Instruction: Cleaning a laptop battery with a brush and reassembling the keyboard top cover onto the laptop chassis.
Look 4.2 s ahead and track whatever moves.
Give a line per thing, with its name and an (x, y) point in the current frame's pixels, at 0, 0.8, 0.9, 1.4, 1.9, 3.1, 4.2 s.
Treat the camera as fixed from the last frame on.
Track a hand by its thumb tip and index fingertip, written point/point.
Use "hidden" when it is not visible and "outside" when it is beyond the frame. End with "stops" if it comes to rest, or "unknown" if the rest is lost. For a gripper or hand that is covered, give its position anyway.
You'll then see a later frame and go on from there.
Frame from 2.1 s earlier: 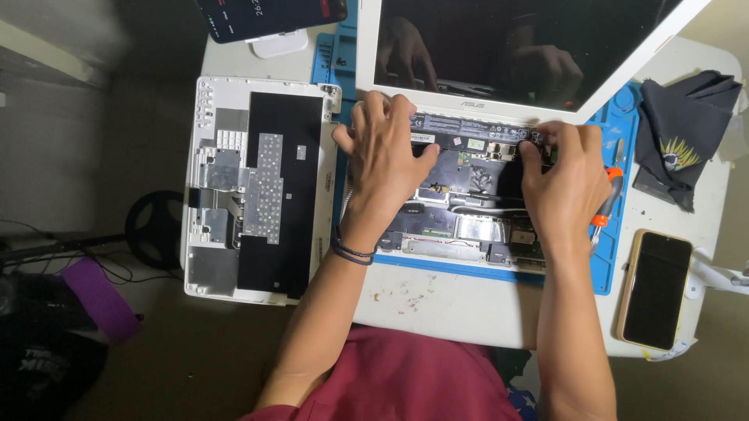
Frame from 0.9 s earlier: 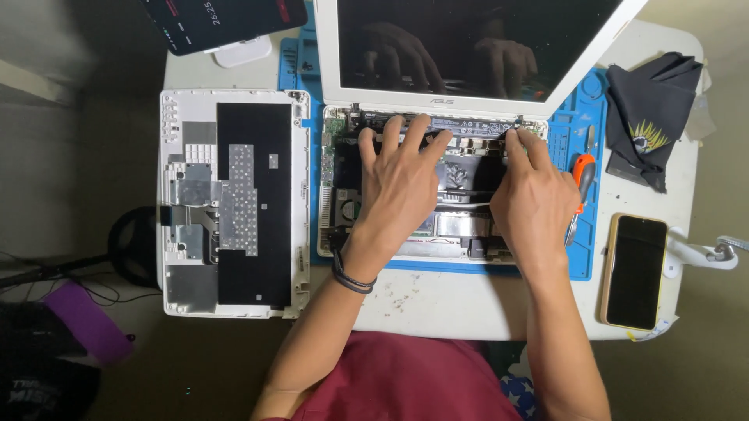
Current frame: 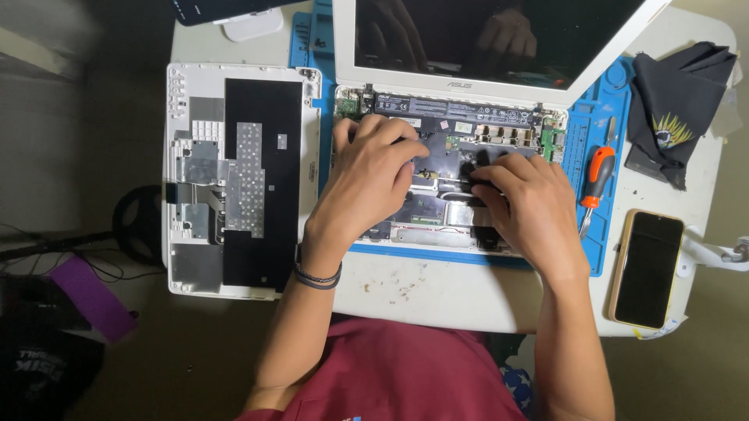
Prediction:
thin black screwdriver with blue cap: (480, 181) (568, 171) (579, 171) (577, 147) (587, 146) (604, 141) (512, 122)
left hand: (405, 167)/(421, 160) (433, 166)/(443, 161) (433, 164)/(440, 157) (437, 144)/(440, 145) (419, 140)/(423, 139) (411, 149)/(408, 153) (402, 150)/(418, 131)
right hand: (478, 187)/(477, 178) (502, 169)/(503, 161) (507, 172)/(504, 163) (530, 154)/(540, 153) (545, 155)/(554, 153) (569, 161)/(593, 163) (550, 159)/(580, 163)

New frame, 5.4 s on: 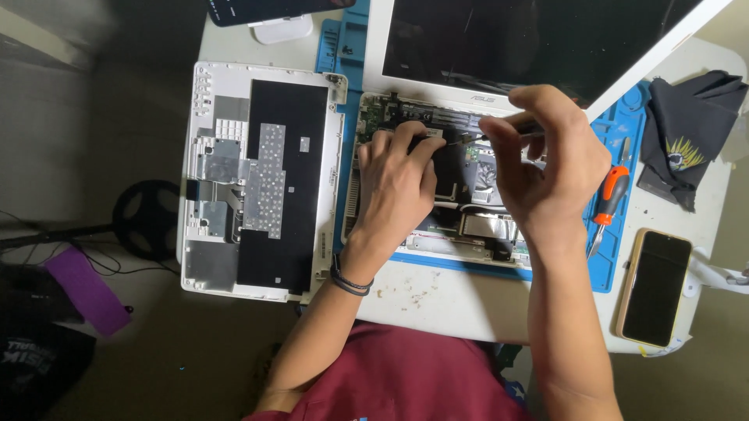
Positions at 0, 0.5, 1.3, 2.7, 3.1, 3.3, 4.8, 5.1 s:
white and black toothbrush: (495, 210) (495, 210) (495, 210) (495, 210) (495, 210) (495, 210) (470, 209) (456, 202)
thin black screwdriver with blue cap: (513, 131) (517, 128) (524, 139) (529, 142) (559, 172) (559, 196) hidden hidden
left hand: (426, 165)/(438, 143) (424, 166)/(438, 144) (412, 168)/(435, 137) (415, 170)/(439, 143) (447, 162)/(453, 143) (452, 161)/(460, 152) (332, 169)/(336, 154) (328, 173)/(329, 162)
right hand: (492, 110)/(518, 104) (526, 127)/(522, 83) (485, 121)/(518, 103) (511, 124)/(524, 109) (567, 165)/(582, 167) (566, 201)/(577, 202) (469, 214)/(471, 199) (456, 214)/(461, 203)

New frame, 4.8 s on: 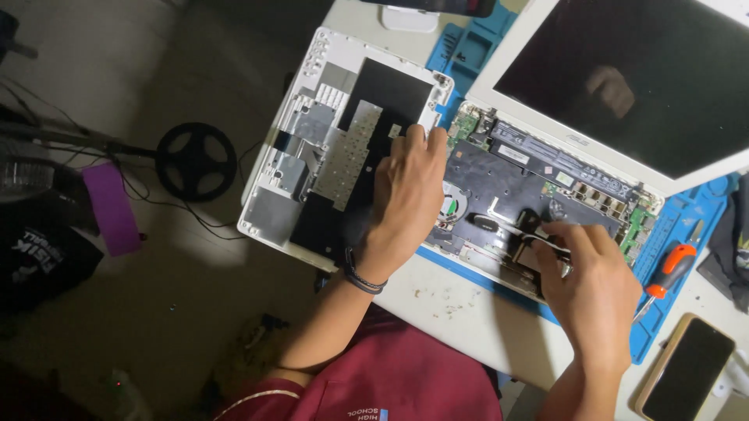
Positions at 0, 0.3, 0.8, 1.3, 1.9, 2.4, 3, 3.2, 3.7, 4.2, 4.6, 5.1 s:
white laptop keyboard top cover: (344, 154) (339, 154) (347, 159) (377, 179) (401, 184) (443, 199) (466, 209) (478, 214) (528, 225) (522, 228) (542, 239) (551, 239)
white and black toothbrush: (538, 240) (517, 230) (520, 198) (527, 157) (554, 168) (607, 214) (624, 245) (631, 261) (667, 299) (653, 296) (650, 301) (658, 299)
left hand: (424, 162)/(435, 149) (415, 164)/(422, 154) (424, 157)/(435, 138) (444, 189)/(464, 191) (479, 222)/(479, 202) (489, 205)/(478, 204) (524, 219)/(530, 201) (531, 224)/(540, 209) (555, 223)/(569, 211) (549, 224)/(573, 197) (572, 219)/(592, 214) (536, 202)/(561, 158)
right hand: (540, 244)/(546, 231) (524, 240)/(532, 232) (509, 196)/(519, 186) (501, 134)/(492, 149) (523, 159)/(526, 156) (576, 230)/(572, 198) (582, 223)/(586, 231) (589, 239)/(587, 243) (623, 273)/(625, 273) (626, 285)/(623, 294) (632, 298)/(637, 303) (640, 293)/(642, 306)

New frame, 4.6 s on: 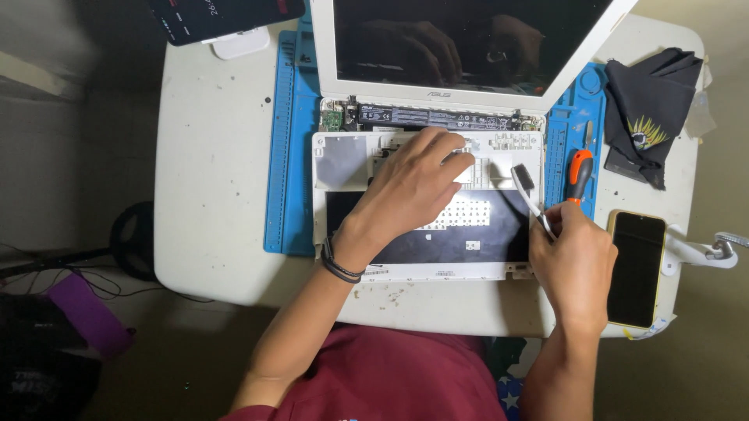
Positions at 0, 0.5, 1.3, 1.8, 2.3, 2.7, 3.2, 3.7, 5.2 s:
white laptop keyboard top cover: (427, 206) (431, 204) (423, 207) (422, 193) (422, 188) (409, 185) (399, 182) (413, 181) (428, 190)
white and black toothbrush: (547, 225) (556, 219) (550, 220) (549, 221) (508, 186) (378, 144) (363, 128) (394, 137) (396, 155)
left hand: (452, 175)/(464, 164) (412, 173)/(407, 126) (316, 167)/(348, 142) (320, 140)/(346, 134) (381, 181)/(389, 165) (376, 182)/(375, 157) (370, 188)/(362, 153) (382, 181)/(370, 151) (388, 186)/(383, 158)
right hand: (541, 224)/(549, 227) (548, 216)/(556, 228) (542, 218)/(555, 227) (541, 218)/(553, 226) (510, 201)/(513, 184) (406, 152)/(376, 134) (389, 144)/(363, 127) (422, 150)/(395, 136) (428, 171)/(397, 159)

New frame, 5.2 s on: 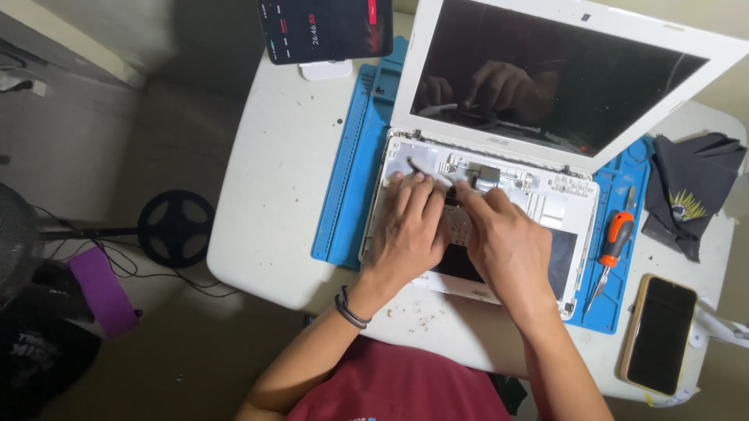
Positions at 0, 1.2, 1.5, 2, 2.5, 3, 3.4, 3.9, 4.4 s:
white and black toothbrush: (456, 189) (454, 206) (435, 199) (422, 239) (430, 243) (415, 247) (407, 265) (412, 273) (432, 276)
left hand: (442, 216)/(443, 191) (421, 158)/(420, 171) (415, 177)/(421, 168) (411, 163)/(418, 169) (396, 165)/(419, 167) (408, 168)/(417, 169) (412, 174)/(415, 171) (412, 175)/(416, 170) (427, 222)/(419, 177)
right hand: (485, 209)/(456, 193) (475, 222)/(452, 206) (474, 228)/(446, 207) (455, 247)/(422, 239) (474, 247)/(433, 235) (448, 260)/(415, 245) (437, 276)/(418, 269) (446, 278)/(428, 277) (463, 279)/(436, 269)

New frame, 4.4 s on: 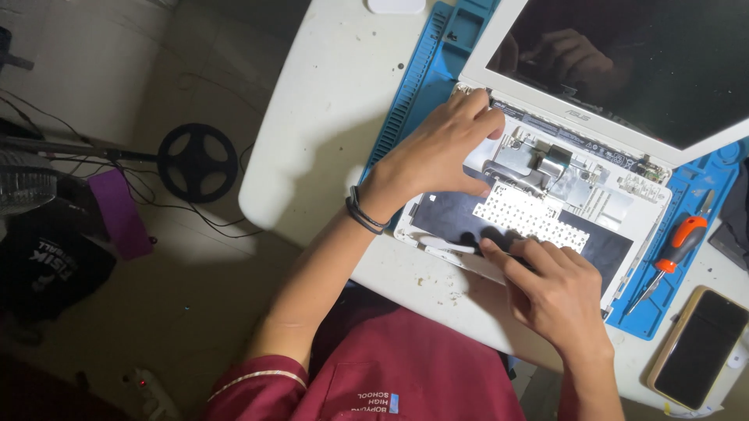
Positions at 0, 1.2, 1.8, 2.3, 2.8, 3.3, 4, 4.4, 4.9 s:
white and black toothbrush: (481, 251) (460, 257) (472, 261) (457, 261) (461, 258) (509, 263) (528, 276) (514, 279) (532, 269)
left hand: (484, 193)/(489, 142) (505, 176)/(491, 140) stops
right hand: (514, 260)/(487, 245) (500, 266)/(464, 254) (519, 273)/(477, 257) (507, 281)/(459, 250) (516, 278)/(466, 251) (560, 285)/(518, 256) (562, 292)/(537, 269) (560, 306)/(522, 268) (583, 293)/(544, 263)

